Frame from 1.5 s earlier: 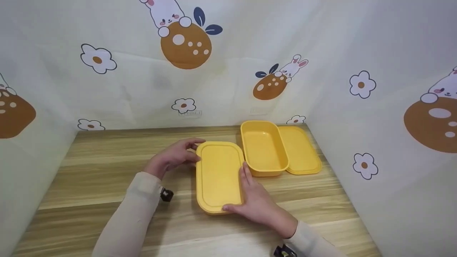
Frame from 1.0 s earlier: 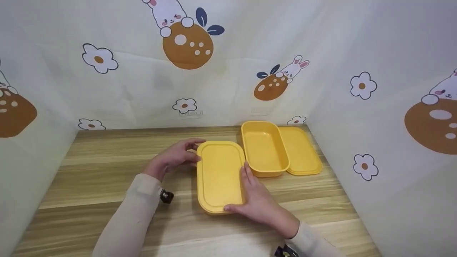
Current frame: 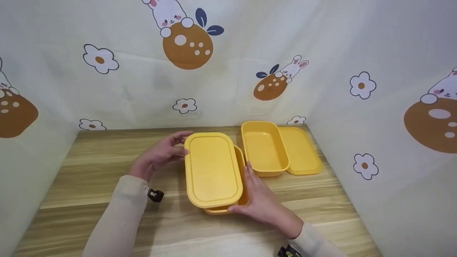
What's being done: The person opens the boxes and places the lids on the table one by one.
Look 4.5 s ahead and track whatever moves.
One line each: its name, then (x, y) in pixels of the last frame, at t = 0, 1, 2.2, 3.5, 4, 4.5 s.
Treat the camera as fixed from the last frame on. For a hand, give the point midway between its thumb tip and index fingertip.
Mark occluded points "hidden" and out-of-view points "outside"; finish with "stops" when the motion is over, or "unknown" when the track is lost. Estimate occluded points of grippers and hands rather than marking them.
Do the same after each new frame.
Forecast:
yellow plastic lid: (213, 169) (202, 167) (177, 160) (145, 159) (138, 158) (129, 152)
left hand: (189, 146) (176, 144) (151, 136) (124, 129) (119, 126) (113, 123)

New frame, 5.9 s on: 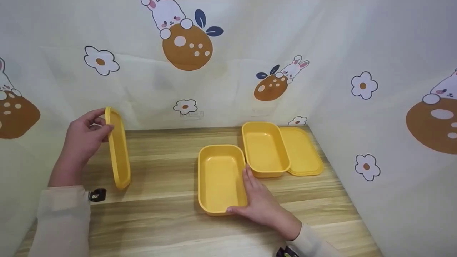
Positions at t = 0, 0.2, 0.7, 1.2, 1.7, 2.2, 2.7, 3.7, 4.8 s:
yellow plastic lid: (119, 148) (118, 149) (115, 150) (108, 150) (107, 153) (119, 155) (128, 156) (122, 155) (122, 158)
left hand: (108, 119) (108, 119) (108, 119) (110, 121) (113, 124) (125, 128) (137, 130) (149, 137) (148, 141)

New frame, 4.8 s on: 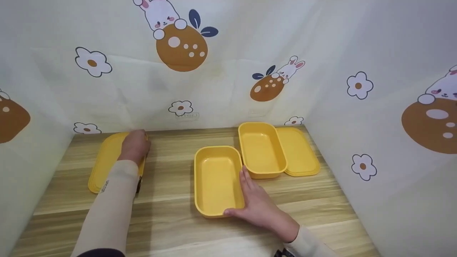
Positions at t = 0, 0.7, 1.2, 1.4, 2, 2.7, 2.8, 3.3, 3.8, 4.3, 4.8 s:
left hand: (143, 144) (144, 145) (144, 146) (144, 145) (144, 144) (177, 148) (182, 150) (193, 155) stops

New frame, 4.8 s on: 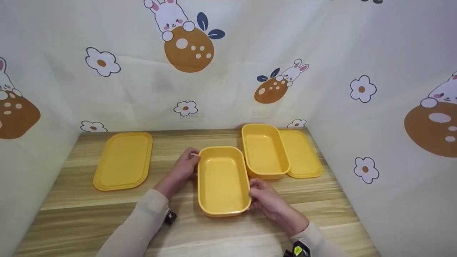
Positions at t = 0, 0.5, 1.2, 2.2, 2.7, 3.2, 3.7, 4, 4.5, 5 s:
yellow plastic box: (224, 181) (223, 181) (219, 174) (202, 168) (197, 164) (188, 161) (182, 156) (178, 153) (172, 151) (170, 153)
left hand: (198, 157) (198, 156) (194, 153) (178, 147) (172, 147) (163, 144) (157, 141) (153, 138) (145, 137) (145, 139)
right hand: (245, 194) (244, 192) (240, 182) (224, 175) (218, 169) (209, 165) (202, 160) (199, 158) (193, 156) (190, 158)

